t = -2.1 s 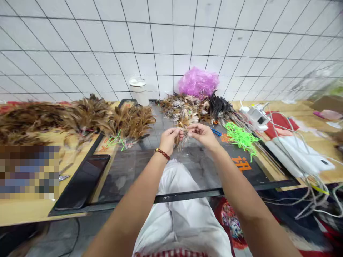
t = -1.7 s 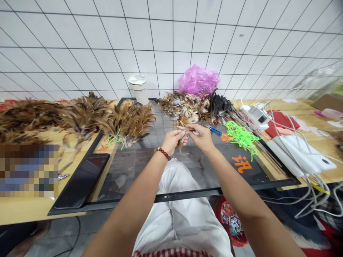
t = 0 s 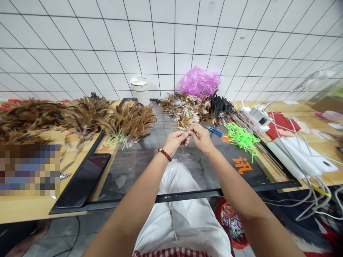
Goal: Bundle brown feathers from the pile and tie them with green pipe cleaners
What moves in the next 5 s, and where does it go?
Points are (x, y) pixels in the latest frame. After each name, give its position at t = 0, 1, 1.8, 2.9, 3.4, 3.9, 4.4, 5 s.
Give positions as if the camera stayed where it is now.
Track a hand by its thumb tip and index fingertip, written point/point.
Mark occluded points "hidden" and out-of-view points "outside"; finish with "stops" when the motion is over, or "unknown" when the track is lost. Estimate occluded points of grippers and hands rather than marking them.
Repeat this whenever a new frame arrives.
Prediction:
small bunch of brown feathers: (184, 138) (175, 134) (182, 137) (182, 137) (182, 136) (179, 135) (178, 135) (182, 136)
left hand: (191, 133)/(190, 137) (176, 124)/(176, 127) (188, 132)/(187, 136) (185, 130)/(186, 134) (187, 130)/(187, 134) (179, 126)/(180, 129) (178, 126)/(179, 129) (185, 128)/(185, 133)
right hand: (189, 131)/(187, 134) (197, 127)/(195, 126) (191, 129)/(191, 125) (189, 132)/(189, 126) (193, 131)/(194, 125) (195, 129)/(193, 130) (193, 134)/(191, 135) (189, 132)/(187, 131)

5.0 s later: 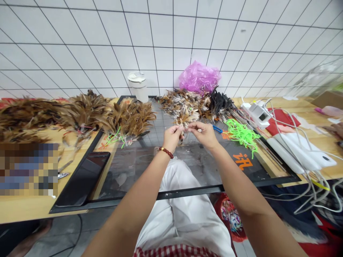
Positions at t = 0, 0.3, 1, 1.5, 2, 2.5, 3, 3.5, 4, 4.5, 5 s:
left hand: (184, 125)/(185, 130) (185, 126)/(185, 131) (184, 125)/(183, 129) (184, 126)/(184, 131) (185, 128)/(185, 132) (187, 129)/(186, 133) stops
right hand: (189, 129)/(187, 128) (190, 129)/(187, 127) (195, 135)/(192, 136) (193, 137)/(191, 138) (190, 131)/(185, 131) (189, 128)/(188, 122) (188, 129)/(188, 129) (188, 131)/(186, 128) (191, 125)/(187, 124) (189, 129)/(183, 126) (189, 128)/(184, 125)

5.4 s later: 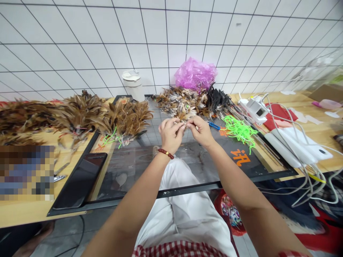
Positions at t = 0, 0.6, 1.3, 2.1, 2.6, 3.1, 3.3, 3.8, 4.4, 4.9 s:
small bunch of brown feathers: (182, 127) (180, 133) (177, 127) (169, 126) (179, 133) (176, 131) (178, 130) (179, 130) (179, 134) (181, 133)
left hand: (185, 127)/(185, 126) (185, 125)/(184, 130) (179, 121)/(180, 119) (169, 117)/(168, 120) (183, 126)/(181, 128) (179, 122)/(178, 124) (181, 122)/(180, 126) (183, 123)/(182, 127) (182, 124)/(181, 128) (185, 126)/(184, 132)
right hand: (188, 124)/(187, 127) (187, 127)/(178, 122) (189, 120)/(189, 122) (181, 139)/(181, 141) (187, 121)/(189, 122) (180, 131)/(180, 131) (185, 123)/(184, 124) (184, 125)/(185, 126) (184, 129)/(185, 131) (185, 125)/(185, 128)

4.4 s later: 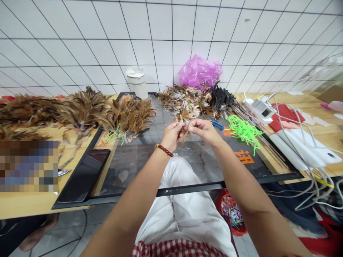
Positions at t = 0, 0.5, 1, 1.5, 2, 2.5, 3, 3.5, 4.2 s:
small bunch of brown feathers: (182, 132) (184, 131) (185, 131) (178, 125) (177, 127) (183, 132) (177, 128) (173, 126) (184, 132)
left hand: (186, 122)/(185, 126) (189, 125)/(188, 131) (191, 126)/(189, 130) (180, 121)/(181, 122) (180, 120)/(181, 124) (189, 127)/(189, 132) (180, 120)/(180, 123) (174, 117)/(175, 120) (188, 128)/(188, 133)
right hand: (188, 128)/(189, 130) (189, 124)/(189, 127) (188, 124)/(187, 125) (187, 129)/(189, 127) (187, 130)/(184, 132) (188, 126)/(187, 118) (191, 130)/(189, 130) (197, 123)/(192, 121) (191, 125)/(188, 120)

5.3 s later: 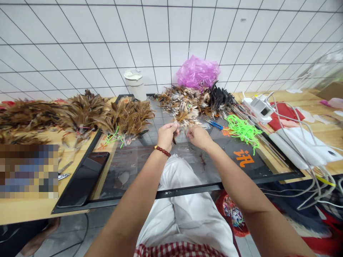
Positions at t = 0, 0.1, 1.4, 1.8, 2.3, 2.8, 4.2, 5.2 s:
small bunch of brown feathers: (175, 133) (176, 133) (184, 135) (164, 127) (167, 127) (175, 129) (164, 128) (167, 131)
left hand: (179, 124)/(179, 126) (180, 125)/(180, 127) (190, 128)/(189, 131) (163, 116)/(163, 119) (167, 118)/(168, 120) (176, 120)/(177, 122) (164, 115)/(165, 119) (162, 120)/(162, 121)
right hand: (188, 134)/(188, 136) (188, 131)/(188, 133) (187, 124)/(189, 127) (172, 141)/(169, 135) (184, 132)/(188, 130) (186, 125)/(188, 130) (184, 133)/(182, 129) (194, 135)/(191, 133)

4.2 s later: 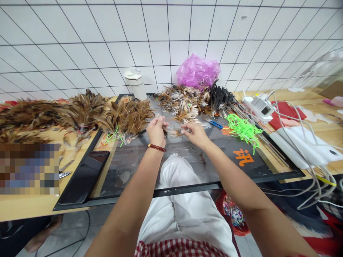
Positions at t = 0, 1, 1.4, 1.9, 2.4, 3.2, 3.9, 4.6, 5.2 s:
small bunch of brown feathers: (163, 127) (167, 130) (178, 132) (181, 134) (183, 134) (177, 133) (181, 131) (183, 131) (180, 130)
left hand: (164, 114)/(164, 118) (161, 120)/(162, 120) (180, 123)/(180, 126) (184, 127)/(185, 129) (188, 129)/(188, 134) (180, 122)/(181, 126) (183, 128)/(185, 131) (186, 128)/(187, 132) (183, 127)/(185, 130)
right hand: (183, 132)/(181, 128) (193, 134)/(190, 133) (191, 130)/(192, 132) (188, 127)/(186, 123) (188, 126)/(186, 122) (192, 130)/(186, 128) (191, 125)/(187, 122) (192, 126)/(187, 122) (193, 132)/(190, 132)

